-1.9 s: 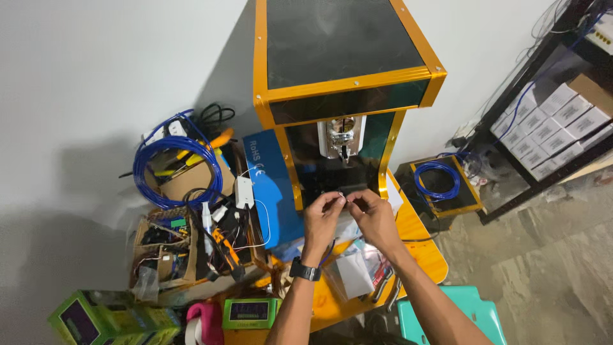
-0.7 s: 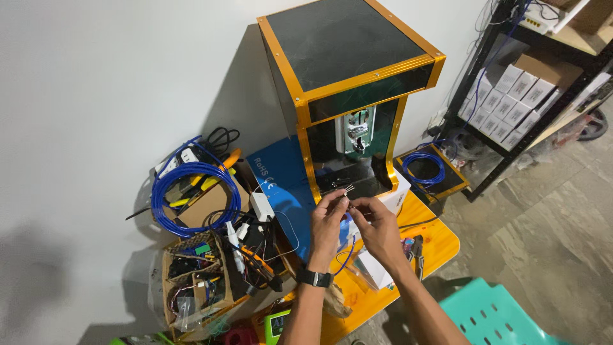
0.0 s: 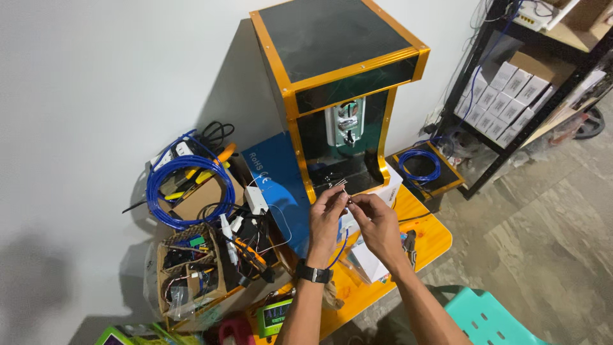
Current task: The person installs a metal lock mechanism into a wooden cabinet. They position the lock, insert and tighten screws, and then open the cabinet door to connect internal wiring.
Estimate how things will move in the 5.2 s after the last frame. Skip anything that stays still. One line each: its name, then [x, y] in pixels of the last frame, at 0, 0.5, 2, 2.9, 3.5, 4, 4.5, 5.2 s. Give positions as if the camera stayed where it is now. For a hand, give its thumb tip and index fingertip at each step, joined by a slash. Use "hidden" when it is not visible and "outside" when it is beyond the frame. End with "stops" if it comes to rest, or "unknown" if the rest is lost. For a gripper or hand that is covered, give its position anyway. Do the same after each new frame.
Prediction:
black cabinet with gold trim: [337, 91] [337, 91] [342, 90] [337, 98] [346, 96] [356, 87] stops
silver screw: [347, 196] [363, 169] [399, 120] [396, 137] [395, 132] [403, 116] [404, 116] [399, 122]
left hand: [344, 197]/[344, 188] [357, 177]/[357, 168] [333, 145]/[327, 143] [329, 141]/[303, 139] [332, 153]/[307, 158] [387, 137]/[348, 128] [397, 115]/[346, 114] [386, 118]/[358, 125]
right hand: [352, 207]/[353, 201] [367, 180]/[366, 174] [406, 112]/[404, 109] [400, 128]/[394, 123] [399, 121]/[395, 121] [414, 118]/[413, 115] [408, 127]/[410, 123] [404, 134]/[405, 128]

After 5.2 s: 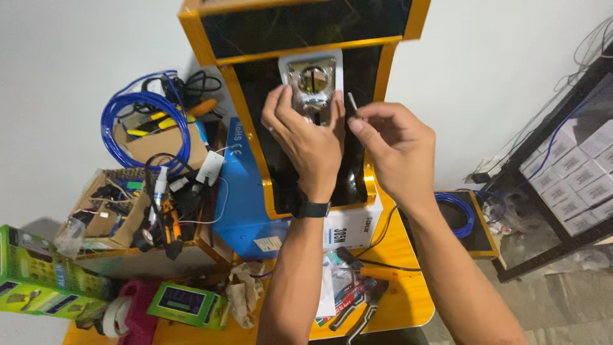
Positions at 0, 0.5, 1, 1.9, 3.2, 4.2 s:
chrome lock mechanism (coin slot plate): [313, 90] [317, 93] [317, 95] [322, 90] [329, 90] [332, 90]
silver screw: [352, 103] [345, 97] [344, 93] [345, 77] [347, 77] hidden
left hand: [341, 94]/[287, 85] [351, 107]/[276, 93] [347, 104]/[280, 85] [344, 97]/[292, 73] [353, 86]/[293, 67] [351, 91]/[297, 44]
right hand: [356, 123]/[360, 116] [349, 116]/[353, 107] [346, 113]/[350, 104] [348, 97]/[350, 91] [347, 86]/[356, 82] [355, 76]/[360, 65]

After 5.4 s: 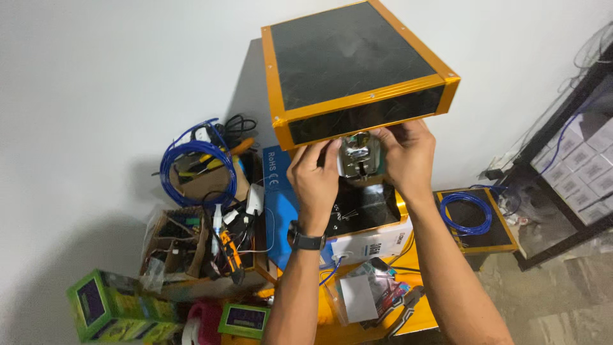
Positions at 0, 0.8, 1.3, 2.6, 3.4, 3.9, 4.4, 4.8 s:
silver screw: hidden hidden hidden [373, 213] [356, 159] [346, 156] [350, 156] [355, 188]
left hand: [337, 140]/[332, 133] [350, 186]/[348, 182] [357, 216]/[356, 214] [369, 216]/[373, 212] [346, 178]/[341, 156] [365, 189]/[338, 165] [366, 192]/[334, 170] [363, 190]/[334, 174]
right hand: [375, 127]/[379, 116] [383, 168]/[384, 167] [377, 199]/[378, 199] [377, 218]/[374, 215] [358, 171]/[360, 166] [349, 166]/[350, 160] [355, 164]/[356, 160] [361, 191]/[361, 188]

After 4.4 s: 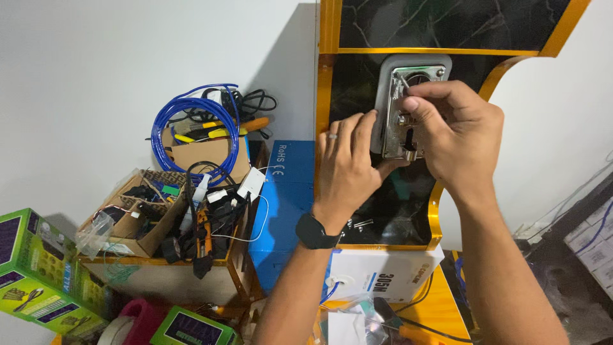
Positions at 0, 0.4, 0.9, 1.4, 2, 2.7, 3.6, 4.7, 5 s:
chrome lock mechanism (coin slot plate): [408, 111] [414, 106] [410, 109] [410, 113] [407, 120] [408, 121] [412, 123] [395, 115] [395, 110]
silver screw: [403, 82] [399, 142] [413, 119] [409, 105] [404, 92] [407, 91] [408, 97] [399, 95] [401, 89]
left hand: [410, 159]/[372, 110] [406, 159]/[370, 119] [406, 161]/[374, 120] [387, 106]/[378, 102] [389, 113]/[379, 101] [391, 119]/[391, 92] [399, 119]/[380, 95] [382, 107]/[365, 116] [383, 102]/[371, 99]
right hand: [409, 96]/[411, 92] [408, 147]/[407, 142] [423, 125]/[426, 117] [419, 123]/[421, 117] [407, 106]/[415, 106] [406, 95]/[424, 104] [408, 106]/[421, 97] [404, 101]/[409, 93] [401, 89]/[430, 82]

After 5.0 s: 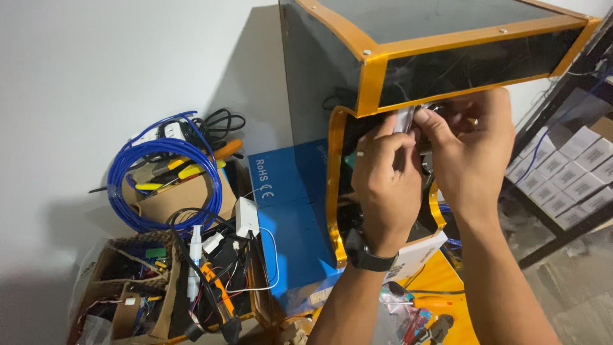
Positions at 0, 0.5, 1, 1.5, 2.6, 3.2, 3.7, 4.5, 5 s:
chrome lock mechanism (coin slot plate): [419, 132] [423, 134] [432, 134] [440, 133] [409, 162] stops
silver screw: [421, 108] hidden hidden hidden hidden hidden hidden hidden [453, 168]
silver screw: hidden hidden hidden hidden hidden hidden [392, 226] [405, 241] [427, 213]
left hand: [414, 132]/[405, 134] [412, 138]/[399, 122] [429, 132]/[414, 117] [447, 105]/[432, 110] [381, 237]/[376, 240] [380, 241]/[375, 240] [391, 235]/[388, 228] [409, 245]/[411, 241] [394, 230]/[395, 222]
right hand: [422, 109]/[454, 101] [423, 108]/[456, 88] [473, 98]/[471, 94] [477, 98]/[478, 95] [402, 232]/[397, 228] [400, 236]/[395, 233] [399, 227]/[392, 221] [410, 241]/[407, 241] [438, 223]/[435, 219]

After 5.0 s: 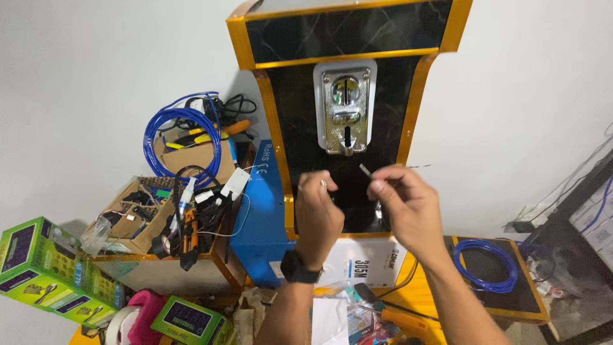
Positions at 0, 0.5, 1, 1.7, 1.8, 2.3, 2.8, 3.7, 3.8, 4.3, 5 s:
silver screw: [366, 172] [372, 148] [368, 145] [359, 141] [359, 141] [359, 143] [357, 148] [357, 147] [356, 146] [360, 145] [358, 138]
silver screw: [323, 183] [331, 149] [333, 145] [331, 145] [331, 145] [332, 149] [319, 153] [317, 155] [316, 156] stops
left hand: [325, 182]/[325, 172] [360, 146]/[324, 139] [359, 144]/[329, 139] [346, 144]/[326, 139] [346, 145]/[326, 139] [349, 148]/[326, 145] [348, 150]/[321, 147] [350, 153]/[321, 150] [350, 151]/[320, 150] [354, 153]/[319, 153] [314, 160]/[314, 149]
right hand: [376, 184]/[375, 180] [379, 158]/[380, 156] [373, 154]/[375, 154] [361, 145]/[364, 145] [361, 145]/[363, 146] [360, 146]/[367, 147] [359, 150]/[374, 131] [359, 146]/[365, 134] [357, 147]/[366, 135] [362, 147]/[368, 146] [359, 139]/[368, 138]

